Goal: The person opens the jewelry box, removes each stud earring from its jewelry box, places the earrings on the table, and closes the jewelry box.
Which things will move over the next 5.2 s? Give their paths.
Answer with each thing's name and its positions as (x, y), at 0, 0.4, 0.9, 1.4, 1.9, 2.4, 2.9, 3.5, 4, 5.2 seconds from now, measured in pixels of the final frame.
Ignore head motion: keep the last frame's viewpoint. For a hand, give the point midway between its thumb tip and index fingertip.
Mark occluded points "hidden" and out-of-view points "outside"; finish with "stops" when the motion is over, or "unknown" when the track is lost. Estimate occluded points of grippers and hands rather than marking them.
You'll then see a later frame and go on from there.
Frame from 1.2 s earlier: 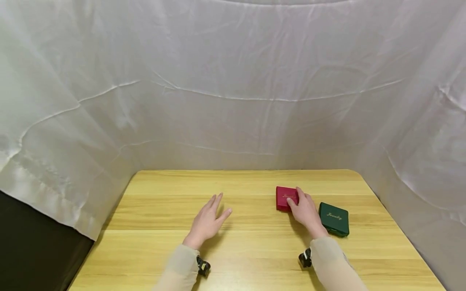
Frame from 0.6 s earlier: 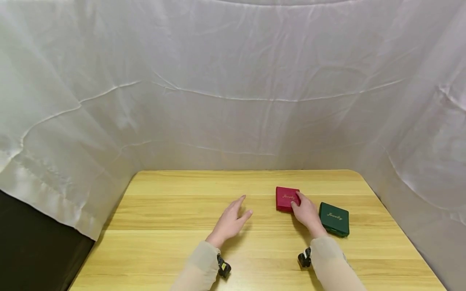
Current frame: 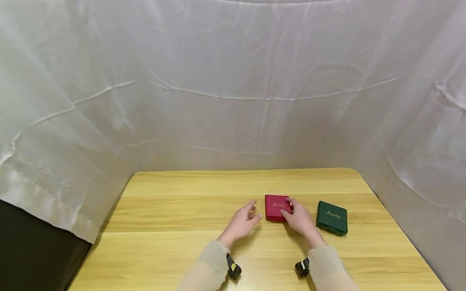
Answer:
red jewelry box lid: (277, 206) (270, 212) (257, 219) (246, 225) stops
red jewelry box base with black insert: (276, 219) (269, 226) (257, 234) (246, 241) stops
left hand: (260, 207) (262, 209) (250, 218) (238, 224) (234, 226) (238, 228) stops
right hand: (285, 204) (277, 209) (265, 216) (253, 224) (252, 224) (251, 227) stops

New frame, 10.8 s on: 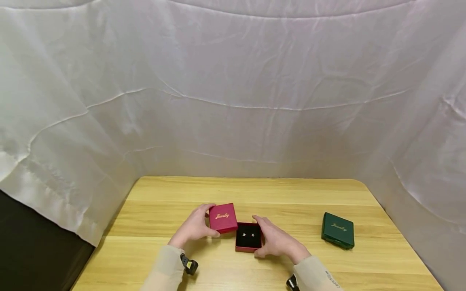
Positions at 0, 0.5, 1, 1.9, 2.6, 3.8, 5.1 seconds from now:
red jewelry box lid: (223, 217) (209, 210) stops
small stud earring: (244, 234) (244, 234) (244, 234) (244, 234) (244, 236) (216, 231) (193, 236)
left hand: (219, 219) (205, 212) (202, 209) (237, 229) (245, 235) (217, 232) (195, 235)

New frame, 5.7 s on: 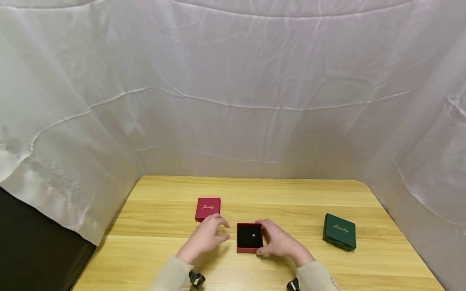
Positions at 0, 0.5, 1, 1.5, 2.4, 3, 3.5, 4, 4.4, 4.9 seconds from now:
small stud earring: (253, 235) (253, 235) (253, 235) (253, 236) (253, 236) (214, 226) (190, 233) (190, 237) (190, 237) hidden
left hand: (230, 232) (247, 234) (253, 234) (255, 235) (253, 238) (215, 228) (191, 233) (190, 238) (191, 237) (193, 229)

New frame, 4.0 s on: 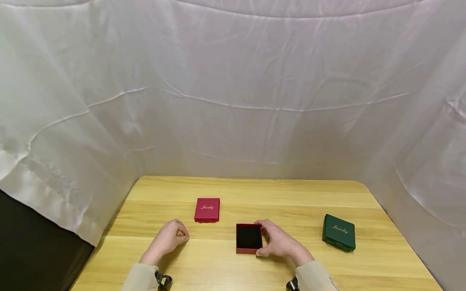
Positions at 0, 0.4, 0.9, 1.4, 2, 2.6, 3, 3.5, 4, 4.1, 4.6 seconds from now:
red jewelry box lid: (208, 209) (208, 209) (208, 209) (208, 209) (208, 209) (208, 209) (210, 210) (219, 209) (232, 215) (234, 216) (243, 223)
left hand: (190, 238) (190, 238) (192, 229) (201, 213) (206, 210) (206, 211) (207, 212) (215, 211) (228, 216) (230, 218) (239, 224)
right hand: (256, 238) (256, 237) (256, 237) (256, 237) (256, 237) (256, 237) (256, 237) (256, 237) (255, 228) (254, 226) (253, 224)

